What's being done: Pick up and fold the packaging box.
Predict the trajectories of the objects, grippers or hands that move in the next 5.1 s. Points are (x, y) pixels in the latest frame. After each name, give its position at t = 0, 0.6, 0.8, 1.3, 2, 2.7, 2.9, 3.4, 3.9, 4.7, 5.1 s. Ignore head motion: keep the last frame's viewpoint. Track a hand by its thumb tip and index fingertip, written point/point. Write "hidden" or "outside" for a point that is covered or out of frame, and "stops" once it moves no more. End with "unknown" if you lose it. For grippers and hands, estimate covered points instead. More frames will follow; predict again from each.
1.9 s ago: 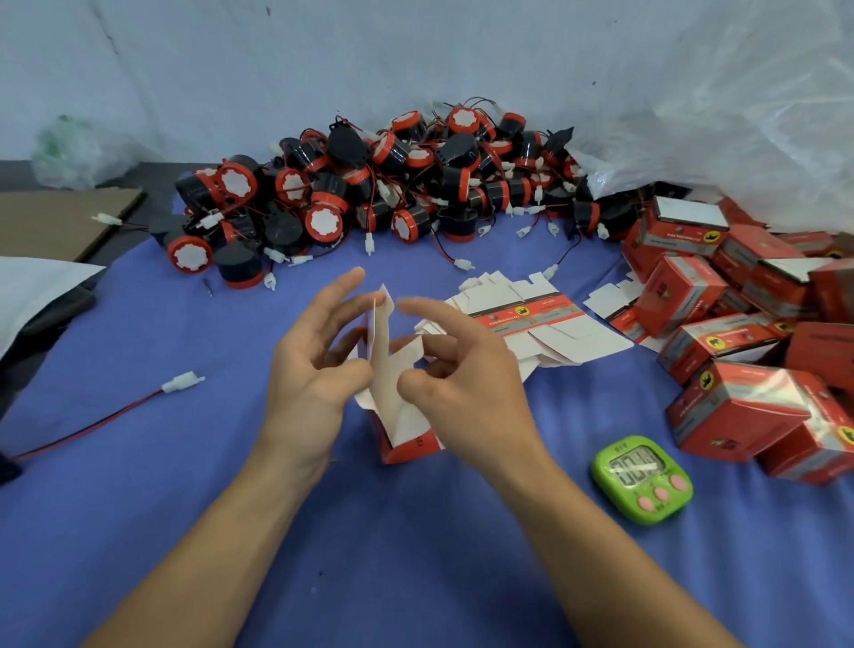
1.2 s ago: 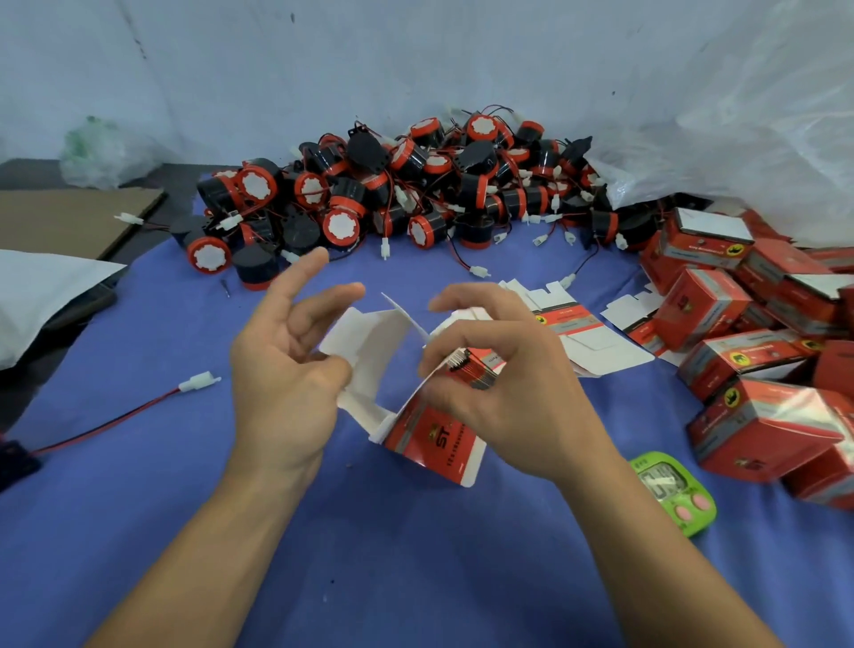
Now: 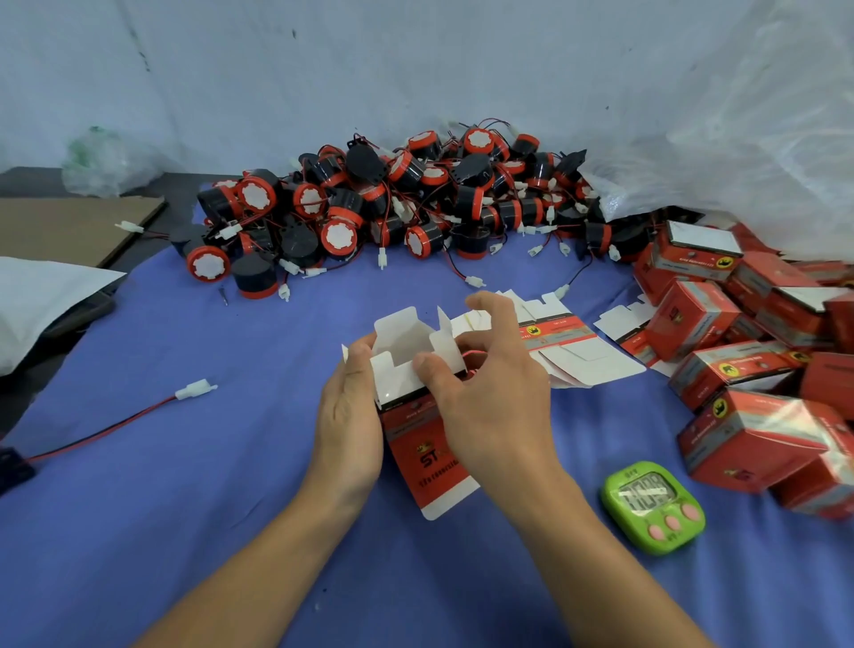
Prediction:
red and white packaging box: (420, 405) (430, 410) (436, 412) (439, 407) (422, 422) (411, 430) (411, 429) (411, 432) (414, 435) (419, 409) (429, 361)
left hand: (363, 336)/(411, 323) (393, 373)/(399, 324) (401, 358)/(402, 302) (413, 370)/(452, 343) (391, 381)/(435, 353) (399, 401)/(424, 348) (396, 385)/(422, 341) (385, 377)/(423, 348) (376, 342)/(394, 305) (387, 359)/(377, 292) (406, 396)/(392, 310)
right hand: (418, 351)/(458, 301) (449, 329)/(417, 336) (441, 357)/(427, 344) (466, 354)/(451, 343) (449, 377)/(421, 360) (435, 397)/(417, 361) (434, 393)/(411, 379) (430, 393)/(411, 374) (428, 361)/(415, 389) (449, 384)/(418, 344) (461, 400)/(415, 319)

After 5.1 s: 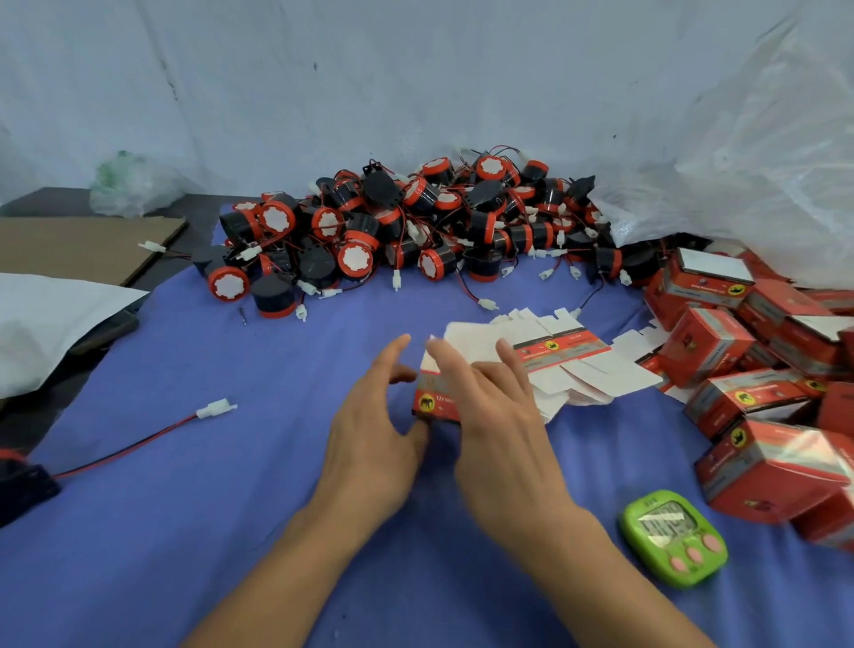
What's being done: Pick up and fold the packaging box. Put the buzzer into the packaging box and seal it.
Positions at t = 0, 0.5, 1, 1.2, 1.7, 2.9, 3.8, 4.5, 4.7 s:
red and white packaging box: (447, 385) (480, 403) (442, 396) (428, 389) (379, 383) (390, 386) (401, 398) (406, 419) (405, 417)
black and red buzzer with wire: (438, 262) (438, 262) (438, 262) (438, 262) (438, 262) (415, 463) (464, 470) (370, 342) (405, 375)
left hand: (423, 418)/(411, 334) (415, 452)/(446, 372) (431, 395)/(421, 338) (414, 393)/(404, 331) (347, 365)/(357, 348) (367, 368)/(362, 381) (371, 369)/(379, 373) (350, 374)/(379, 395) (355, 367)/(402, 363)
right hand: (480, 425)/(435, 344) (452, 444)/(459, 357) (455, 466)/(411, 447) (426, 453)/(390, 432) (459, 318)/(471, 305) (469, 453)/(445, 434) (526, 459)/(447, 431) (366, 376)/(368, 319) (403, 390)/(410, 342)

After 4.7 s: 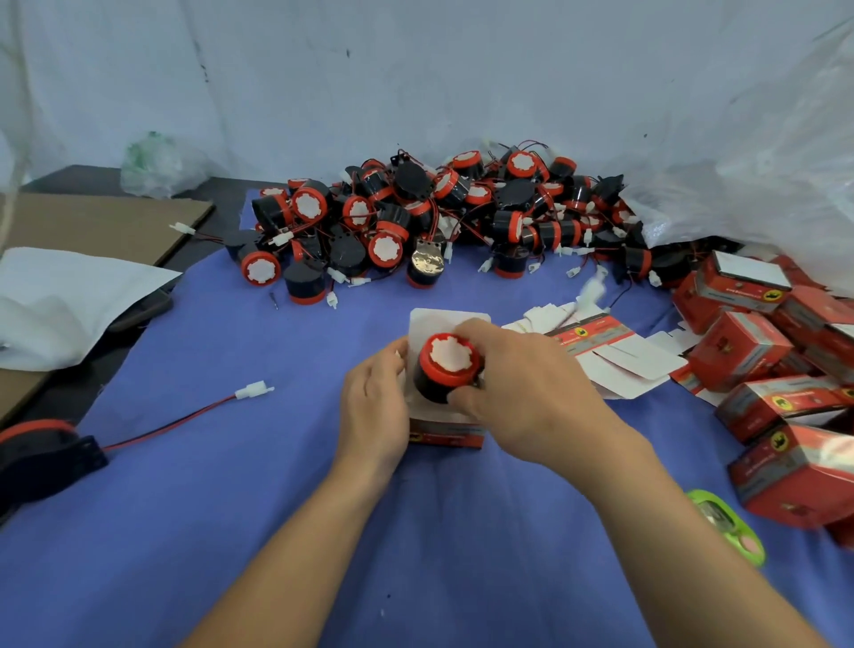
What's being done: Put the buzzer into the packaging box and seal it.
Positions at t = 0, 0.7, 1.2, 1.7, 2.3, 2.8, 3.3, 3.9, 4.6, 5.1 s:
red and white packaging box: (443, 408) (452, 395) (456, 401) (443, 373) (446, 377) (462, 381) (466, 389) (477, 405) (473, 429) (473, 435)
black and red buzzer with wire: (447, 366) (454, 413) (441, 398) (426, 384) (437, 392) (455, 398) (458, 402) (462, 407) hidden hidden
left hand: (396, 355)/(441, 354) (443, 380)/(431, 337) (452, 384)/(438, 349) (448, 388)/(432, 379) (453, 379)/(434, 367) (455, 388)/(444, 380) (471, 394)/(449, 383) (439, 366)/(485, 365) (461, 444)/(485, 409) (469, 426)/(489, 406)
right hand: (445, 380)/(452, 334) (487, 342)/(468, 332) (478, 355)/(476, 353) (439, 407)/(432, 413) (479, 385)/(477, 404) (503, 395)/(502, 417) (485, 400)/(484, 408) (497, 402)/(490, 370) (483, 447)/(467, 394) (487, 432)/(468, 394)

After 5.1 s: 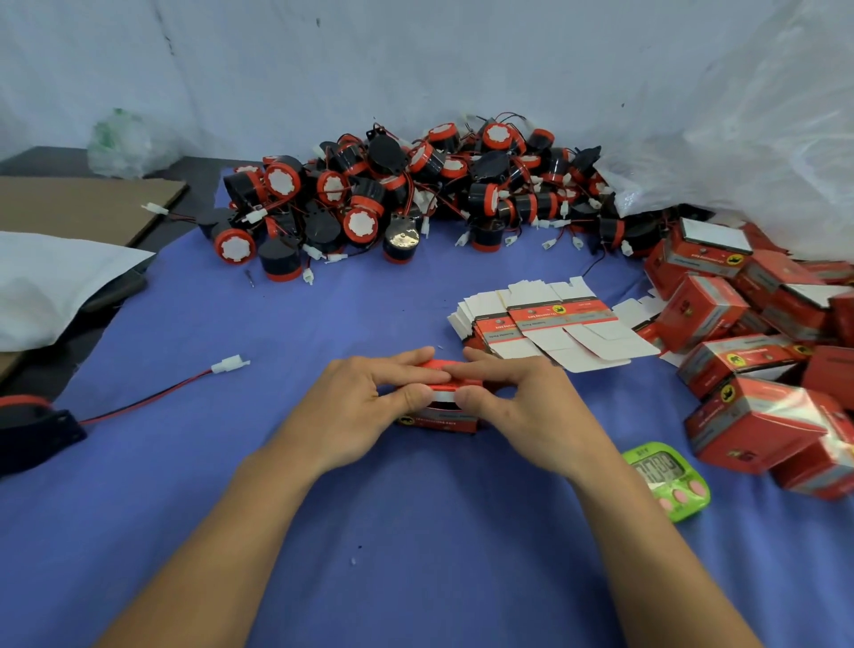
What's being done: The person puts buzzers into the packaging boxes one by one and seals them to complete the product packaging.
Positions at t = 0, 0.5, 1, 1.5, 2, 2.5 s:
red and white packaging box: (440, 397) (439, 394) (449, 400) (442, 386) (438, 404) (722, 340)
left hand: (437, 389)/(454, 368) (421, 414)/(460, 369) (429, 425)/(442, 379) (432, 415)/(438, 378) (420, 420)/(405, 334) (697, 318)/(686, 307)
right hand: (455, 394)/(436, 358) (455, 390)/(437, 361) (464, 417)/(436, 365) (481, 429)/(460, 405) (455, 413)/(462, 377) (753, 361)/(737, 334)

